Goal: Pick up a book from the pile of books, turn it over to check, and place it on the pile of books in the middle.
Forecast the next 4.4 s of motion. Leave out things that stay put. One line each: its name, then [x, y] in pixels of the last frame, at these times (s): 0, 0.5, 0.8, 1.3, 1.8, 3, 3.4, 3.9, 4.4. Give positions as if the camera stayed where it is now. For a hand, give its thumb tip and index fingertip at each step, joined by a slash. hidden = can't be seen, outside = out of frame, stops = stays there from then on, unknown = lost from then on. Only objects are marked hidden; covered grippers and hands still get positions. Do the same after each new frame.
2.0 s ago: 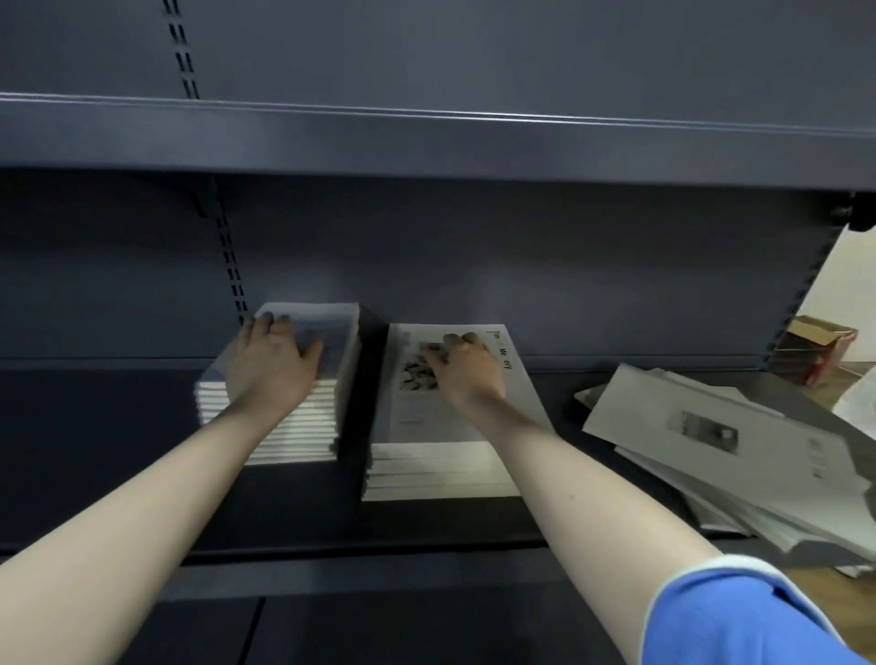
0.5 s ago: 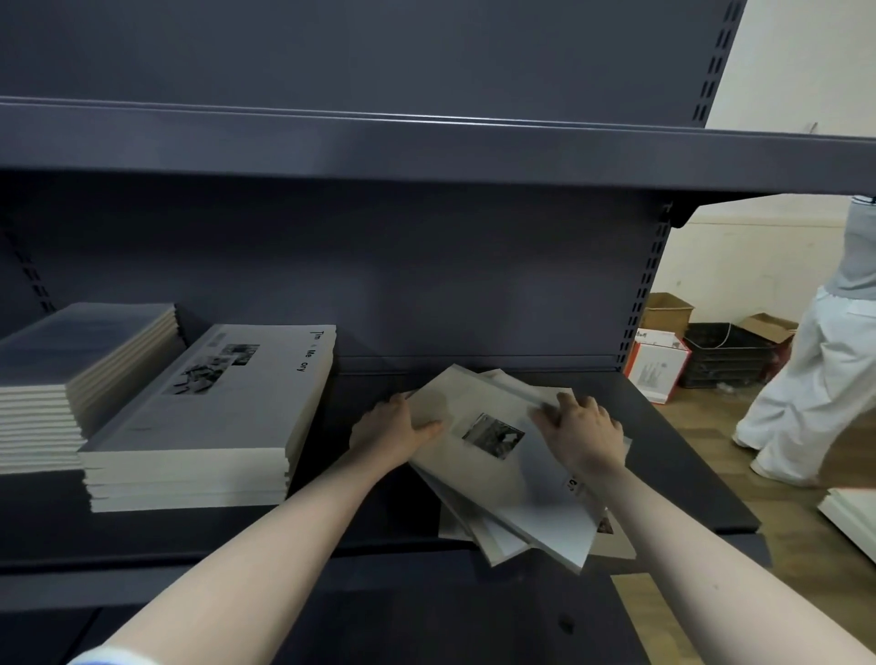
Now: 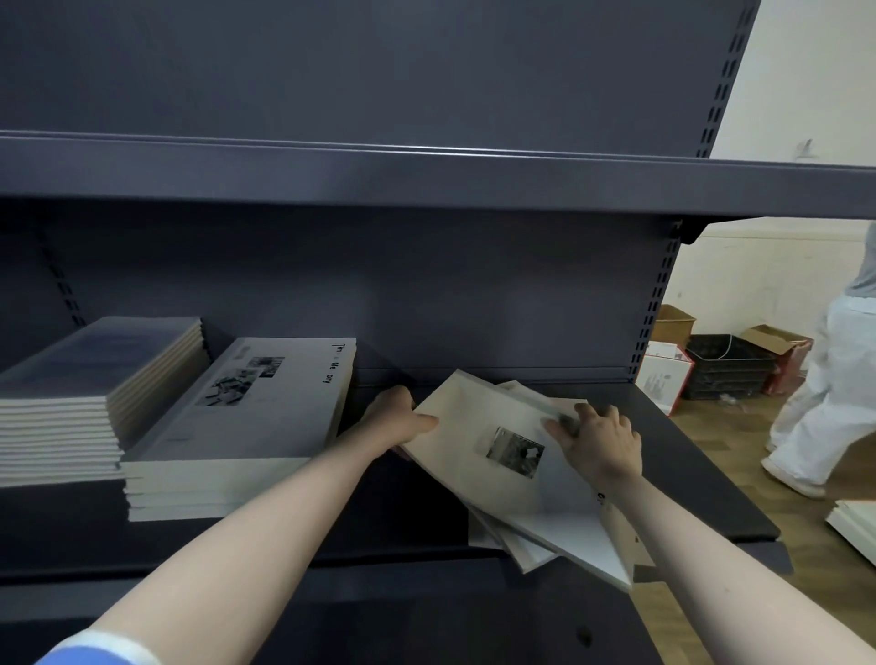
large white book with pale blue spine and sea photo: [513, 463] [458, 442] [405, 435] [295, 459] [141, 539] outside outside [1, 605] [177, 518]
left hand: [435, 422]/[416, 422] [374, 376]/[385, 360] [307, 381]/[316, 357] [190, 400]/[206, 374] [77, 460]/[98, 405] outside outside outside [70, 488]/[96, 422]
right hand: [545, 417]/[577, 411] [525, 390]/[538, 402] [513, 388]/[527, 391] [416, 434]/[434, 418] [332, 508]/[332, 479] outside outside/[32, 560] [160, 569]/[197, 518] [243, 510]/[288, 454]

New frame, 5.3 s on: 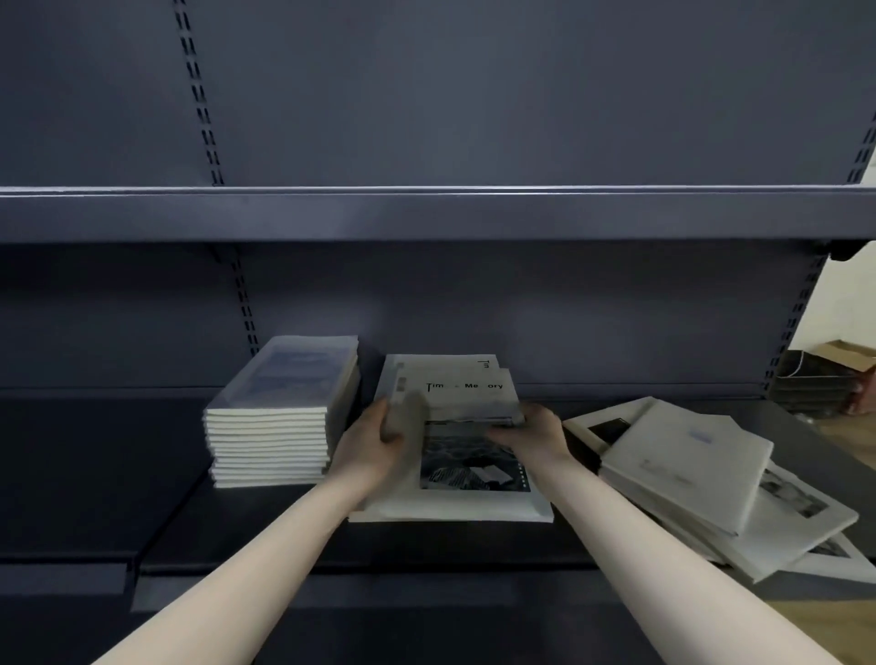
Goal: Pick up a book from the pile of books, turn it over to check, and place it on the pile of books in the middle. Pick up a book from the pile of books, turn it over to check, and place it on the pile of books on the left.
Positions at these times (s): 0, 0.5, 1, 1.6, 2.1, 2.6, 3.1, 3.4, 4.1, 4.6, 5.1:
large white book with pale blue spine and sea photo: [452, 441] [444, 409] stops
small white notebook with lavender-blue cover: [687, 461] [687, 461] [687, 461] [687, 461] [706, 452] [701, 446] [713, 395] [639, 397] [499, 381] [365, 380] [291, 386]
left hand: [398, 428]/[387, 388] [397, 394]/[391, 379] [413, 392]/[392, 365] [622, 411]/[578, 365] [762, 498]/[656, 434] [737, 486]/[696, 469] [678, 401]/[687, 409] [609, 381]/[601, 378] [471, 374]/[458, 349] [336, 378]/[321, 369] [268, 382]/[245, 396]
right hand: [477, 426]/[491, 414] [474, 403]/[482, 393] [514, 388]/[522, 383] [719, 437]/[734, 421] [780, 465]/[794, 455] [765, 461]/[775, 462] [736, 436]/[748, 419] [653, 412]/[678, 386] [501, 387]/[533, 358] [370, 386]/[409, 352] [314, 382]/[338, 372]

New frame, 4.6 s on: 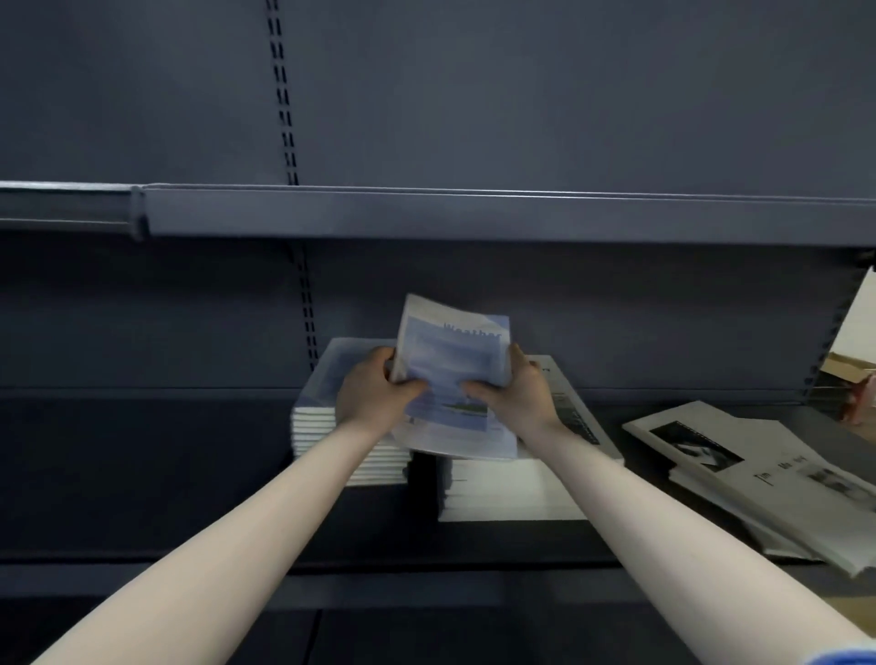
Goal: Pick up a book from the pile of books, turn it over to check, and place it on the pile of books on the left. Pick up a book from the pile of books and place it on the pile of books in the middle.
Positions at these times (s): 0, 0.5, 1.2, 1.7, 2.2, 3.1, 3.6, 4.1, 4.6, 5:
small white notebook with lavender-blue cover: [454, 380] [371, 385] [369, 371] [367, 371] [366, 369] [356, 368] stops
left hand: [428, 377]/[410, 368] [353, 381]/[329, 395] [335, 364]/[327, 366] [334, 364]/[327, 368] [329, 361]/[314, 358] [522, 364]/[481, 339] [657, 399]/[605, 372] [722, 459]/[633, 437] [734, 466]/[673, 467] [736, 445]/[711, 418]
right hand: [457, 386]/[488, 354] [390, 382]/[408, 373] [383, 360]/[413, 355] [376, 361]/[406, 350] [400, 354]/[420, 344] [613, 381]/[622, 371] [735, 412]/[735, 394] [763, 444]/[775, 440] [764, 448]/[775, 450] [766, 450]/[780, 458]

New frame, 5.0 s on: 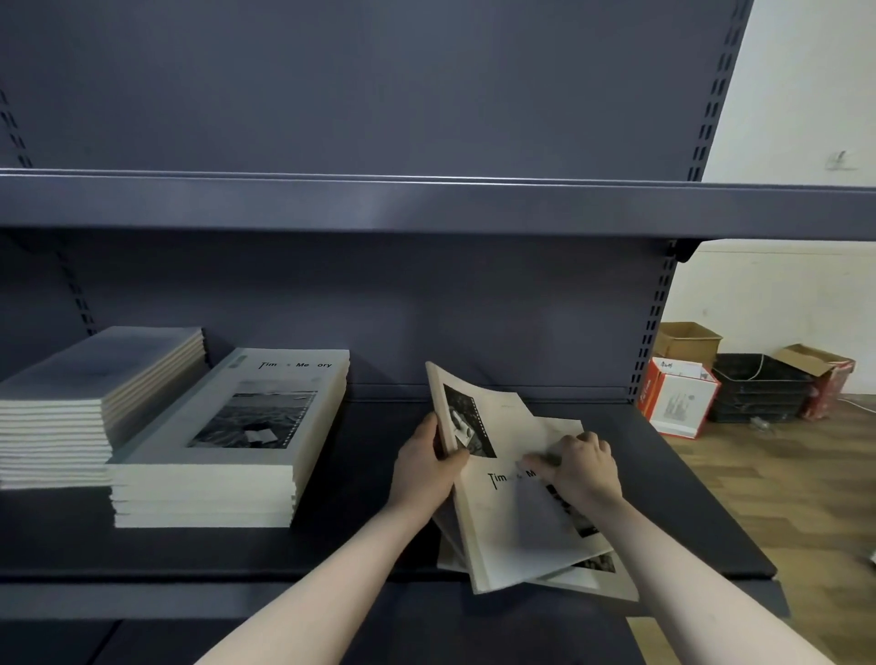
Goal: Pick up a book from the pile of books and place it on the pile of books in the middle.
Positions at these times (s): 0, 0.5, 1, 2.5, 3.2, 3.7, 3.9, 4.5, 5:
large beige Time Memory book with two photos: [509, 480] [497, 463] [422, 437] [215, 419] [234, 401] [219, 400] [224, 408] stops
left hand: [463, 449]/[454, 419] [436, 427]/[442, 402] [373, 398]/[367, 380] [203, 387]/[192, 397] [220, 376]/[211, 383] [224, 380]/[208, 380] [243, 382]/[225, 370] [376, 397]/[351, 366] [474, 463]/[444, 429]
right hand: [518, 454]/[551, 461] [509, 439]/[541, 422] [443, 406]/[473, 377] [280, 396]/[311, 396] [302, 380]/[335, 376] [320, 378]/[345, 377] [350, 387]/[375, 376] [471, 437]/[505, 413] [556, 471]/[594, 447]

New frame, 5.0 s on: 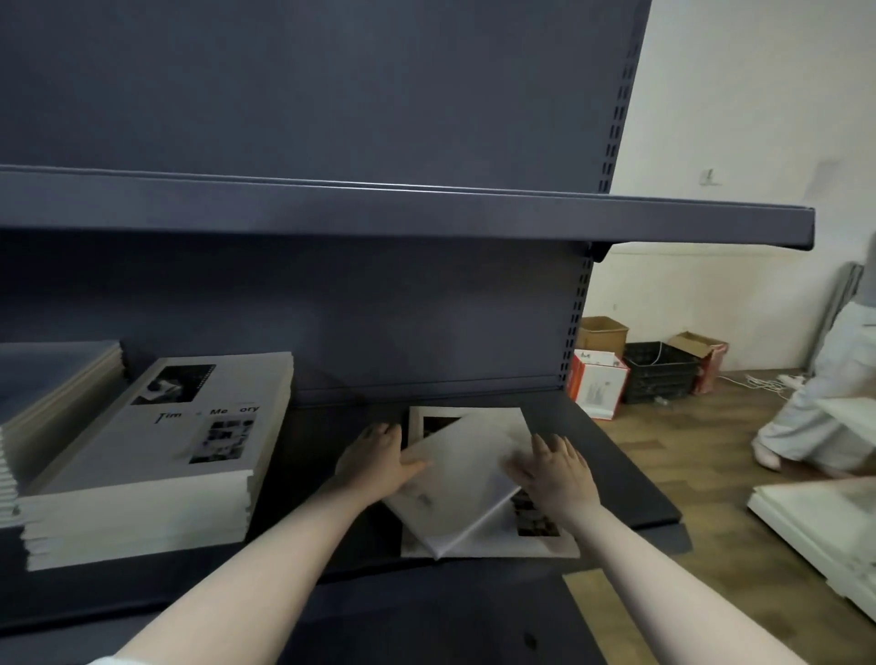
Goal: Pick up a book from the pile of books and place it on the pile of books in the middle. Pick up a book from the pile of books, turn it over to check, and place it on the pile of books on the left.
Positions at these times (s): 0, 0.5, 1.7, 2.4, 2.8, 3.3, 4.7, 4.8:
small white notebook with blue and yellow starry cover: [458, 480] [460, 487] [248, 422] outside outside outside outside outside
left hand: [429, 455]/[397, 426] [445, 479]/[403, 453] [230, 401]/[209, 399] [23, 455]/[13, 440] [37, 441]/[24, 432] outside outside outside
right hand: [504, 454]/[535, 430] [512, 462]/[547, 456] [285, 420]/[318, 399] [43, 519]/[104, 467] [52, 478]/[103, 424] outside outside outside

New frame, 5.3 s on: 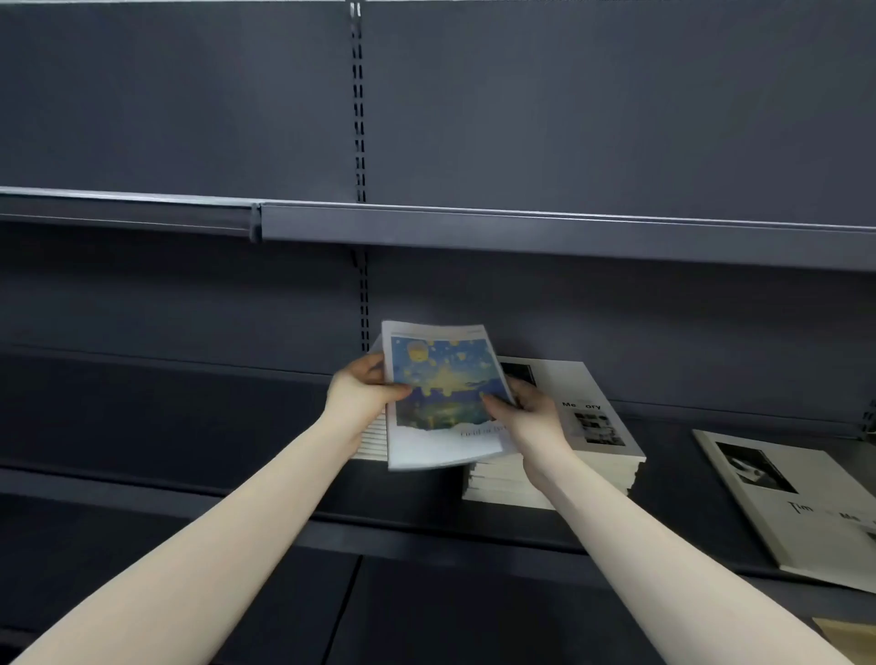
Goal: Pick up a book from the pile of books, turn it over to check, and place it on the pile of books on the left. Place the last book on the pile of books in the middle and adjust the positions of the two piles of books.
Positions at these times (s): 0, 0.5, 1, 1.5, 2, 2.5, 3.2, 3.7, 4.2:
small white notebook with blue and yellow starry cover: [445, 394] [416, 383] [410, 377] [414, 365] [414, 359] stops
large beige Time Memory book with two photos: [808, 507] [808, 507] [808, 507] [808, 507] [808, 507] [808, 507] [808, 507] [808, 507] [778, 510]
left hand: [411, 393]/[401, 356] [394, 385]/[394, 356] [388, 367]/[377, 354] [393, 356]/[378, 343] [393, 353]/[385, 347] [394, 361]/[378, 351] [629, 402]/[565, 359] [812, 471]/[725, 413] [824, 535]/[732, 485]
right hand: [485, 398]/[484, 381] [446, 394]/[444, 388] [436, 378]/[438, 380] [439, 364]/[440, 369] [438, 359]/[442, 366] [475, 369]/[491, 373] [714, 442]/[727, 415] outside outside

